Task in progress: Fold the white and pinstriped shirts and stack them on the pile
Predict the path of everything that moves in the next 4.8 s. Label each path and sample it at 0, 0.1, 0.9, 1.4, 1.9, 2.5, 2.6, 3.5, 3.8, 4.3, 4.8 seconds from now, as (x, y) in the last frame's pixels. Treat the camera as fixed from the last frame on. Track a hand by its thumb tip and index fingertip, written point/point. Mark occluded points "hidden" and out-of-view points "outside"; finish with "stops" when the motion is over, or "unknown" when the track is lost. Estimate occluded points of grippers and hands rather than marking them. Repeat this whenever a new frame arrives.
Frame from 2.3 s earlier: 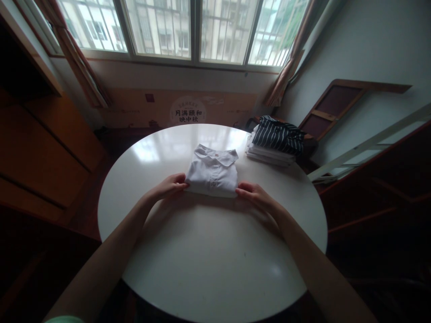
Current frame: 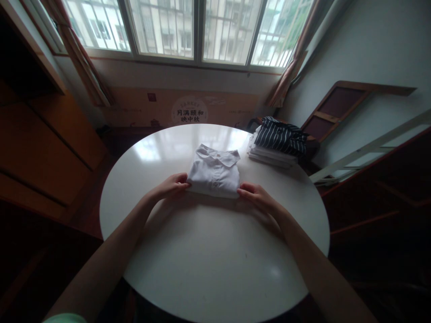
white collared shirt: (215, 171) (215, 171) (214, 172) (214, 172) (214, 172) (214, 172) (214, 172) (214, 175) (214, 179) (214, 181) (214, 184)

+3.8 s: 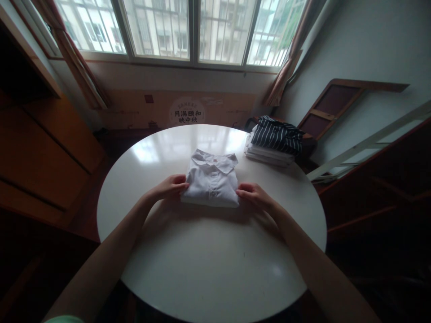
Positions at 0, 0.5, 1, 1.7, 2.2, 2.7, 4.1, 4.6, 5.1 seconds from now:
white collared shirt: (211, 179) (211, 181) (212, 184) (212, 184) (211, 185) (212, 185) (208, 199) (211, 213) (204, 224)
left hand: (192, 186)/(187, 188) (191, 183)/(185, 185) (191, 180)/(187, 179) (191, 180)/(188, 180) (191, 180)/(188, 182) (191, 178)/(187, 178) (191, 175)/(193, 168) (193, 178)/(196, 171) (189, 176)/(196, 172)
right hand: (236, 192)/(239, 198) (236, 191)/(239, 195) (236, 187)/(237, 191) (237, 188)/(237, 192) (236, 187)/(240, 195) (235, 188)/(239, 194) (237, 183)/(232, 180) (240, 184)/(235, 178) (239, 183)/(225, 186)

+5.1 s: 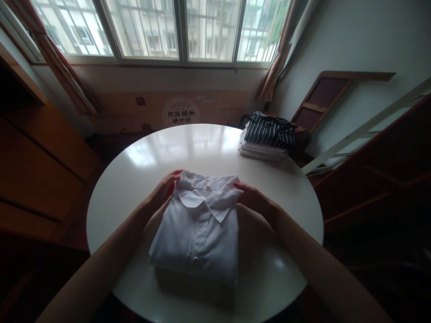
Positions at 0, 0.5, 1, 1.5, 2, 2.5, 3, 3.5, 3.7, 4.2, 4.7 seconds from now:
white collared shirt: (200, 226) (199, 229) (199, 233) (200, 241) (201, 241) (202, 242) (202, 240) (203, 239) stops
left hand: (182, 178)/(190, 173) (185, 185)/(191, 185) (184, 183)/(187, 185) (183, 190)/(188, 193) (185, 184)/(192, 185) (188, 182)/(191, 179) (191, 185)/(193, 182) (190, 184)/(192, 180) (190, 184)/(192, 181) stops
right hand: (233, 183)/(219, 186) (227, 191)/(222, 175) (226, 192)/(221, 181) (226, 194)/(219, 185) (227, 193)/(220, 186) (226, 194)/(223, 182) (226, 193)/(224, 182) (227, 191)/(225, 180) stops

